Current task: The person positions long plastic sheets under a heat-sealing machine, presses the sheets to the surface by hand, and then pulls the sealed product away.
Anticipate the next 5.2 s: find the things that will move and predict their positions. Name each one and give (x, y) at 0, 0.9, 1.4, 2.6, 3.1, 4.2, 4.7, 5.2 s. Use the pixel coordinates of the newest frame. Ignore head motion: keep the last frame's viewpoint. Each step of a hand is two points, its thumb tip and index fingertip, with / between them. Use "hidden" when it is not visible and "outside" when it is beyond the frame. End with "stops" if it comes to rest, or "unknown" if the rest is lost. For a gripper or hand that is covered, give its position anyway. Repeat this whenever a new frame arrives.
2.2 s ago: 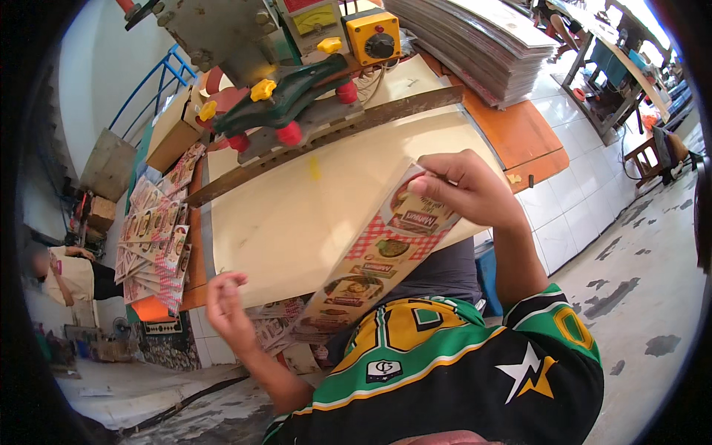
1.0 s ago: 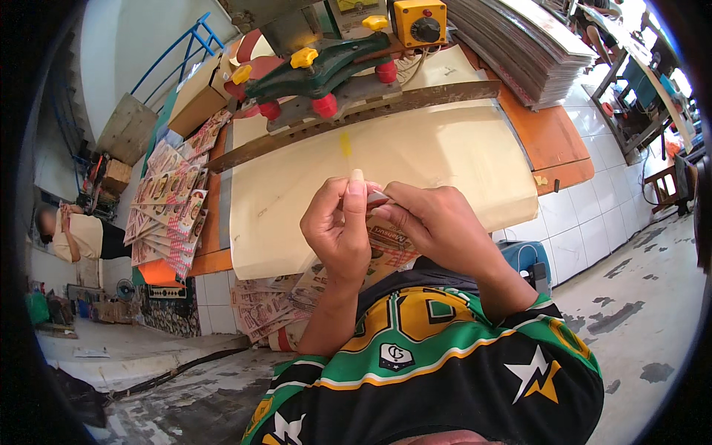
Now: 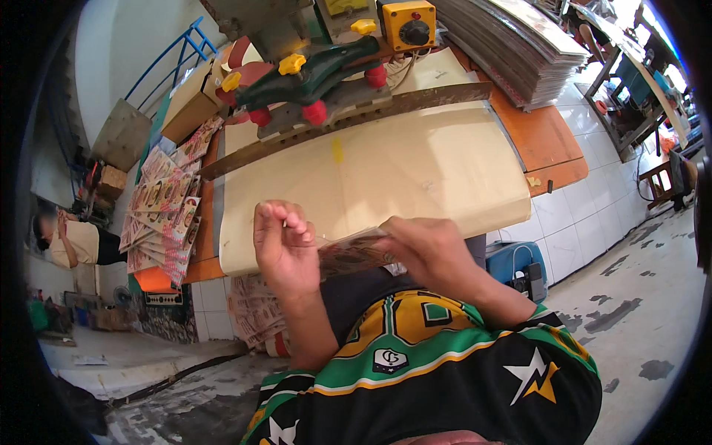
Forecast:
long printed sauce display sheet in clear plastic: (354, 255) (501, 222) (484, 181) (380, 269) (428, 284) (432, 153) (418, 164) (370, 178)
left hand: (266, 210)/(277, 214) (151, 301)/(157, 302) (232, 243)/(238, 234) (192, 277)/(197, 265) (189, 304)/(195, 298) (325, 286)/(325, 287) (314, 288)/(317, 288) (336, 313)/(334, 312)
right hand: (382, 244)/(401, 243) (626, 118)/(614, 111) (611, 134)/(599, 124) (550, 242)/(535, 225) (632, 217)/(621, 203) (604, 175)/(594, 160) (596, 171)/(584, 158) (545, 153)/(528, 145)

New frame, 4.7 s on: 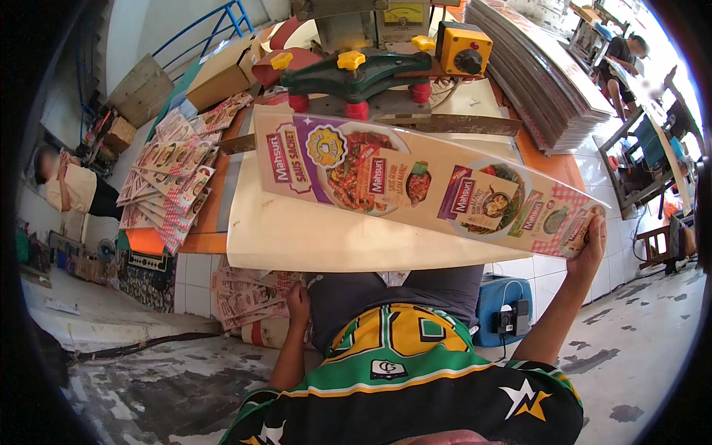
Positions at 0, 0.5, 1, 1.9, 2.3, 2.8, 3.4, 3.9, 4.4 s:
long printed sauce display sheet in clear plastic: (432, 184) (385, 188) (309, 194) (133, 161) (159, 173) (166, 168) stops
left hand: (304, 286)/(307, 286) (320, 314)/(318, 313) (318, 318)/(328, 311) (135, 176)/(141, 174) (174, 171)/(166, 163) (198, 164)/(194, 152) (185, 168)/(180, 158) (249, 230)/(240, 211) (291, 233)/(284, 215)
right hand: (599, 220)/(590, 206) (556, 196)/(542, 186) (481, 213)/(463, 194) (457, 207)/(450, 207) (459, 208)/(452, 208) (458, 210)/(452, 210) (584, 134)/(591, 121) (576, 102)/(588, 87) (578, 102)/(586, 92)

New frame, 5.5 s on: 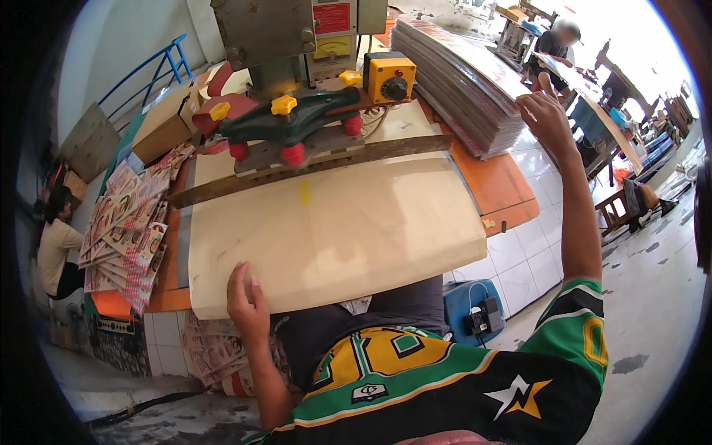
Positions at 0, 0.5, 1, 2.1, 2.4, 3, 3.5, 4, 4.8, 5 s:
long printed sauce display sheet in clear plastic: (473, 53) (472, 48) (493, 73) (531, 73) (526, 75) (371, 241) (356, 248) (351, 252) (334, 223) (329, 213)
left hand: (252, 282)/(245, 266) (253, 281)/(248, 265) (252, 281)/(248, 265) (252, 280)/(247, 264) (252, 273)/(253, 258) (191, 267)/(199, 250) (175, 264)/(186, 251) (178, 254)/(190, 256) (208, 257)/(207, 248) (206, 244)/(204, 230)
right hand: (525, 108)/(521, 103) (530, 81)/(529, 77) (545, 133)/(548, 127) (603, 178)/(598, 167) (606, 198)/(601, 186) (519, 176)/(500, 158) (488, 169)/(476, 164) (477, 181)/(470, 181) (451, 199)/(450, 196) (437, 188)/(437, 177)

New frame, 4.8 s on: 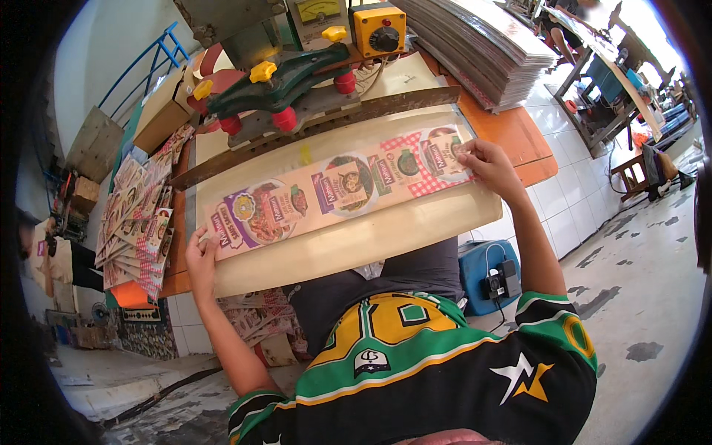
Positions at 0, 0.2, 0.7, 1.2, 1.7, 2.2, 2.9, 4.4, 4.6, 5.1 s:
long printed sauce display sheet in clear plastic: (337, 187) (332, 177) (325, 161) (325, 160) (321, 164) (319, 164) (324, 160) stops
left hand: (215, 235)/(213, 226) (212, 222)/(210, 208) (208, 202)/(209, 196) (208, 202)/(209, 198) (211, 202)/(211, 196) (211, 201)/(211, 196) (209, 203)/(209, 196) (214, 218)/(213, 206) stops
right hand: (461, 155)/(460, 152) (446, 144)/(446, 133) (435, 128)/(433, 123) (436, 127)/(435, 122) (438, 126)/(436, 120) (437, 126)/(436, 120) (438, 127)/(437, 123) (443, 135)/(439, 125) stops

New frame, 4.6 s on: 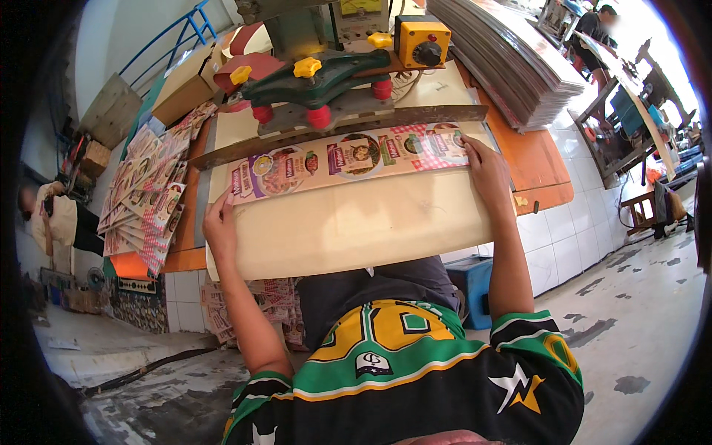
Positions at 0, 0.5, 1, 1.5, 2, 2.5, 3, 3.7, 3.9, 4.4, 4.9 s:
left hand: (227, 199)/(228, 186) (228, 200)/(228, 186) (229, 198)/(228, 186) (228, 199)/(228, 186) (229, 198)/(228, 186) (229, 198)/(229, 187) (229, 197)/(229, 186) (229, 198)/(229, 187) (228, 199)/(227, 186) (234, 180)/(230, 169) (237, 175)/(233, 165)

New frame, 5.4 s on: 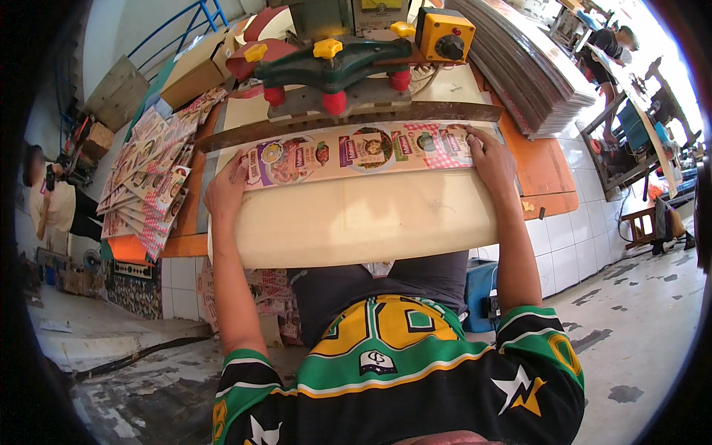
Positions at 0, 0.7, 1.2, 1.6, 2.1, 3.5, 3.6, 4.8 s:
long printed sauce display sheet in clear plastic: (358, 150) (359, 150) (357, 151) (359, 153) (360, 148) (361, 148) (362, 149) (373, 258)
left hand: (244, 164)/(239, 152) (238, 164)/(232, 176) (235, 166)/(230, 175) (228, 167)/(228, 178) (214, 169)/(216, 173) (222, 165)/(218, 178) (220, 166)/(218, 180) (224, 264)/(229, 249)
right hand: (472, 137)/(471, 131) (475, 138)/(480, 121) (478, 139)/(480, 121) (496, 131)/(490, 119) (500, 134)/(485, 132) (498, 133)/(484, 132) (497, 135)/(483, 134) (467, 209)/(471, 198)

